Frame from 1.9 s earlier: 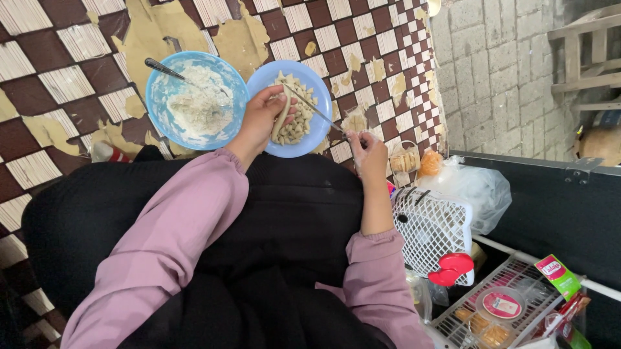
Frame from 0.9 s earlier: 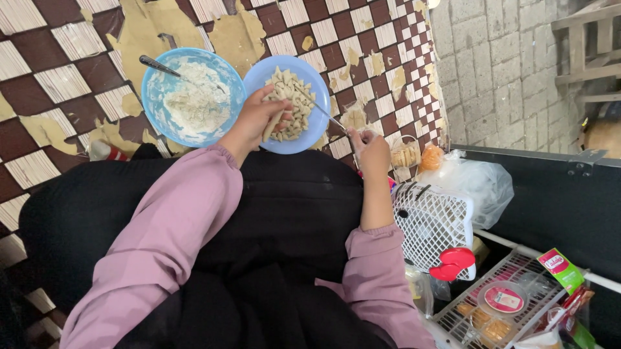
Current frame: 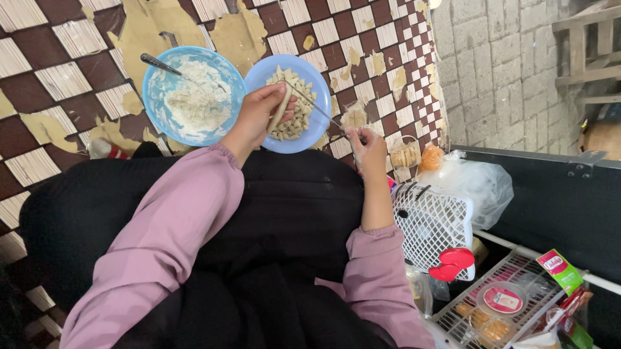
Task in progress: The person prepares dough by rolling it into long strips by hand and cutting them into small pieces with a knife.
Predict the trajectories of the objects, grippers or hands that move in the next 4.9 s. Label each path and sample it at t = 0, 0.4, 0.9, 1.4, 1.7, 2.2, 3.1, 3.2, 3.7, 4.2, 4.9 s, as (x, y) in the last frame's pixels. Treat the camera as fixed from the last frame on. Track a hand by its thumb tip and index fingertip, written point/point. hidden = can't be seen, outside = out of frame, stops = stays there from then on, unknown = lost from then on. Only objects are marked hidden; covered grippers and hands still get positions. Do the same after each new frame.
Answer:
left hand: (285, 90)/(288, 87) (284, 95)/(286, 89) (277, 90)/(277, 87) (280, 88)/(285, 84) (287, 93)/(283, 86) (280, 96)/(272, 91) (280, 90)/(283, 86) (285, 92)/(285, 87) (288, 95)/(285, 89) (279, 92)/(277, 85) (276, 85)/(281, 81)

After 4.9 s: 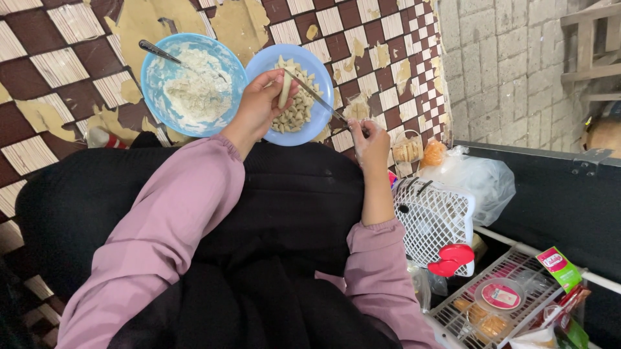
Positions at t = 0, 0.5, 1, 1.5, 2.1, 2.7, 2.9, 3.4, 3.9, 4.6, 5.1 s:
rolled dough strip: (285, 90) (285, 96) (280, 93) (273, 83) (272, 76) (282, 80) (283, 80) (286, 89) (283, 97) (281, 88) (283, 89)
left hand: (280, 76)/(285, 71) (291, 82)/(288, 79) (280, 82)/(277, 79) (274, 82)/(275, 70) (278, 79)/(273, 70) (279, 75)/(281, 69) (282, 76)/(283, 70) (288, 79)/(285, 73) (283, 88)/(273, 81) (278, 77)/(281, 75) (289, 82)/(286, 78)
right hand: (350, 122)/(355, 131) (347, 123)/(352, 130) (350, 120)/(357, 133) (342, 128)/(355, 133) (355, 118)/(359, 136) (344, 124)/(350, 127) (342, 125)/(350, 127) (338, 127)/(345, 130) (347, 126)/(355, 132) (341, 129)/(348, 132) (340, 128)/(346, 133)

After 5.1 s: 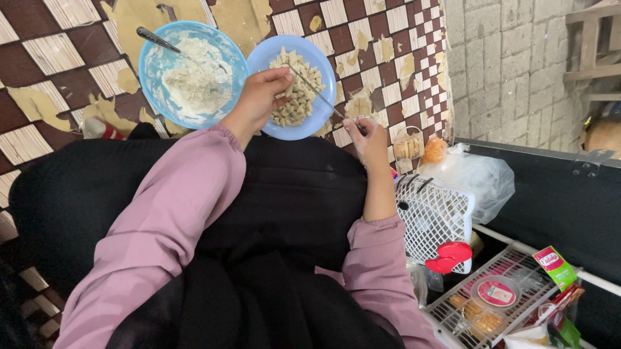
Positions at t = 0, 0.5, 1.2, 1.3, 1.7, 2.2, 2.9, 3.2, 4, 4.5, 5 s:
kitchen knife: (327, 102) (340, 107) (329, 101) (327, 101) (325, 101) (327, 99) (330, 100) (326, 98) (325, 103) (335, 109) (327, 101)
left hand: (293, 75)/(290, 71) (299, 80)/(290, 71) (279, 70)/(284, 64) (280, 69)/(285, 64) (288, 73)/(287, 65) (290, 73)/(292, 68) (281, 78)/(274, 68) (281, 70)/(283, 64) (291, 78)/(287, 71) (296, 85)/(290, 72) (284, 80)/(281, 64)
right hand: (343, 123)/(349, 128) (348, 120)/(354, 126) (347, 119)/(353, 133) (347, 120)/(352, 133) (347, 120)/(353, 133) (347, 120)/(351, 133) (350, 118)/(357, 138) (347, 119)/(358, 138) (344, 120)/(349, 130) (346, 118)/(356, 135) (348, 118)/(359, 140)

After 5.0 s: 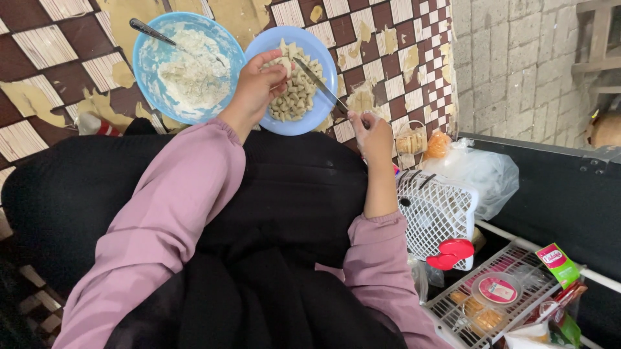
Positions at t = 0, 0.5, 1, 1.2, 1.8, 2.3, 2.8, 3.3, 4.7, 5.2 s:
kitchen knife: (329, 93) (327, 94) (322, 91) (322, 92) (324, 91) (325, 92) (327, 91) (332, 92) (328, 74) (326, 80)
left hand: (285, 71)/(281, 55) (282, 74)/(277, 57) (282, 68)/(280, 56) (285, 68)/(282, 56) (283, 60)/(287, 54) (286, 63)/(287, 52) (284, 58)/(289, 52) (284, 71)/(285, 64) (172, 71)/(182, 56) (193, 99)/(196, 95)
right hand: (351, 111)/(361, 133) (352, 112)/(351, 131) (350, 114)/(361, 134) (349, 114)/(360, 134) (350, 114)/(360, 132) (349, 114)/(361, 132) (348, 113)/(354, 127) (349, 112)/(358, 119) (341, 108)/(347, 101) (331, 109)/(338, 104)

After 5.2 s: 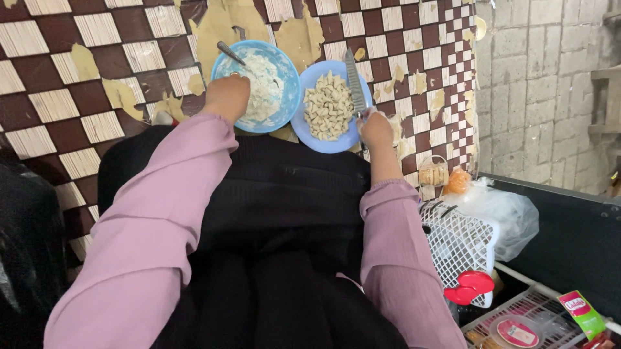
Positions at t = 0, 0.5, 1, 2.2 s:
floury lump of dough: hidden hidden (263, 91) (271, 100)
left hand: (237, 95)/(240, 92) (247, 95)/(246, 97) (255, 95)/(250, 86) (267, 116)/(254, 89)
right hand: (357, 121)/(363, 119) (340, 101)/(345, 98) (268, 112)/(276, 91) (261, 110)/(270, 96)

